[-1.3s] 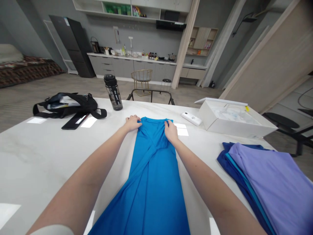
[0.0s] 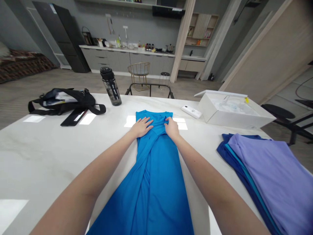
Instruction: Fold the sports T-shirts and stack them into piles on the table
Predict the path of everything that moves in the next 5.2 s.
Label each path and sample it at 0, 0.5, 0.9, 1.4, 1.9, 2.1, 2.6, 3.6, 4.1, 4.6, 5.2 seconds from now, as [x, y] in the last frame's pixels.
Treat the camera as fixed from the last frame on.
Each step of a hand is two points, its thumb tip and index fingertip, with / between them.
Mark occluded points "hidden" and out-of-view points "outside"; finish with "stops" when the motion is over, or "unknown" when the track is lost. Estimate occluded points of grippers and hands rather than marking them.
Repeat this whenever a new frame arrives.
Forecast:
left hand: [153, 127]/[153, 121] [144, 162]/[141, 151] [129, 204]/[127, 197] outside outside outside outside outside [149, 166]/[152, 152] [153, 135]/[147, 128] [149, 125]/[146, 119]
right hand: [166, 123]/[166, 120] [154, 150]/[151, 144] [142, 190]/[134, 176] outside outside outside outside outside [156, 188]/[153, 172] [163, 136]/[167, 130] [162, 124]/[167, 119]

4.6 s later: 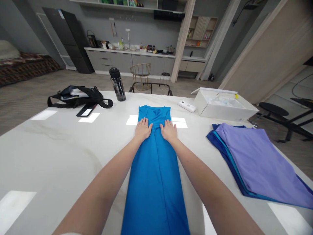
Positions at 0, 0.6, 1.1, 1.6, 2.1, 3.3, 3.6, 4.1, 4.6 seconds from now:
bright blue sports T-shirt: [156, 150] [156, 150] [156, 150] [156, 150] [156, 150] [156, 156] [156, 157] [157, 150] [156, 135]
left hand: [152, 124]/[148, 119] [150, 116]/[147, 112] [156, 175]/[158, 160] outside/[163, 228] outside outside outside [154, 170]/[151, 169] [154, 115]/[155, 117]
right hand: [161, 124]/[165, 121] [160, 116]/[165, 112] [155, 177]/[152, 160] outside/[156, 234] outside outside outside [164, 172]/[164, 169] [160, 117]/[160, 118]

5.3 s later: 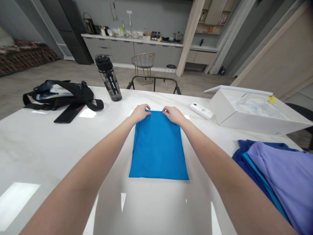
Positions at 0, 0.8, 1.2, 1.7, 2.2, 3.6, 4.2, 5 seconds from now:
bright blue sports T-shirt: [158, 142] [159, 144] [159, 144] [159, 144] [159, 144] [160, 191] outside hidden
left hand: [150, 113]/[150, 110] [158, 123]/[158, 114] [157, 133]/[156, 124] [158, 168]/[156, 151] [139, 195]/[143, 175] [147, 156]/[141, 146] [166, 229]/[160, 182] unknown
right hand: [163, 113]/[162, 113] [164, 122]/[166, 115] [168, 132]/[172, 123] [170, 167]/[174, 151] [181, 204]/[182, 180] [180, 161]/[186, 157] [243, 213]/[223, 189] unknown

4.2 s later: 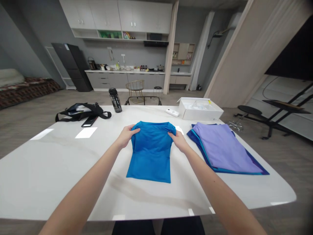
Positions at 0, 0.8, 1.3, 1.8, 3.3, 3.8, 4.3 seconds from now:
bright blue sports T-shirt: [152, 150] [260, 154] [223, 152] [217, 145] [198, 149] [78, 159] [45, 160]
stack of folded purple and blue T-shirts: [223, 146] [223, 146] [223, 146] [223, 146] [200, 163] [85, 167] [43, 165]
left hand: [142, 129]/[142, 127] [235, 122]/[232, 116] [205, 127]/[205, 125] [201, 121]/[201, 118] [185, 130]/[184, 126] [77, 135]/[76, 131] [43, 136]/[36, 128]
right hand: [168, 132]/[166, 130] [286, 121]/[279, 118] [231, 129]/[229, 128] [224, 126]/[228, 120] [205, 139]/[201, 134] [93, 146]/[104, 138] [59, 150]/[78, 138]

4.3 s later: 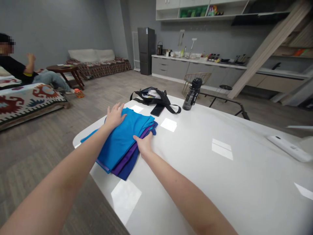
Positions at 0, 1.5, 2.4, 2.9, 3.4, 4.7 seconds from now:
bright blue sports T-shirt: [122, 137] [125, 137] [127, 132] [239, 196] hidden hidden
stack of folded purple and blue T-shirts: [127, 153] [130, 130] stops
left hand: [127, 114]/[124, 105] [123, 106]/[123, 105] [119, 94]/[122, 95] [207, 29]/[202, 41] unknown
right hand: [135, 136]/[150, 128] [139, 127]/[137, 127] [155, 116]/[153, 115] [293, 123]/[270, 119] unknown

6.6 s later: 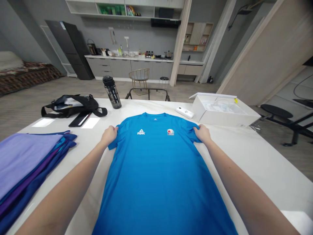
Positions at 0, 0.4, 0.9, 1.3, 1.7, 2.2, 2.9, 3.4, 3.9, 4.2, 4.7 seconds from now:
left hand: [117, 127]/[115, 131] [108, 124]/[106, 126] [145, 123]/[141, 119] [147, 117]/[143, 113] [133, 121]/[131, 116] [112, 128]/[108, 125] [105, 126]/[104, 126] [142, 139]/[143, 132] [130, 151]/[124, 142] [134, 181]/[131, 164] outside/[143, 209]
right hand: [194, 128]/[196, 129] [200, 128]/[202, 126] [165, 122]/[167, 119] [162, 118]/[167, 114] [186, 122]/[189, 119] [199, 129]/[202, 126] [189, 133]/[193, 128] [175, 138]/[177, 130] [187, 152]/[191, 143] [181, 182]/[181, 165] [183, 234]/[180, 202]

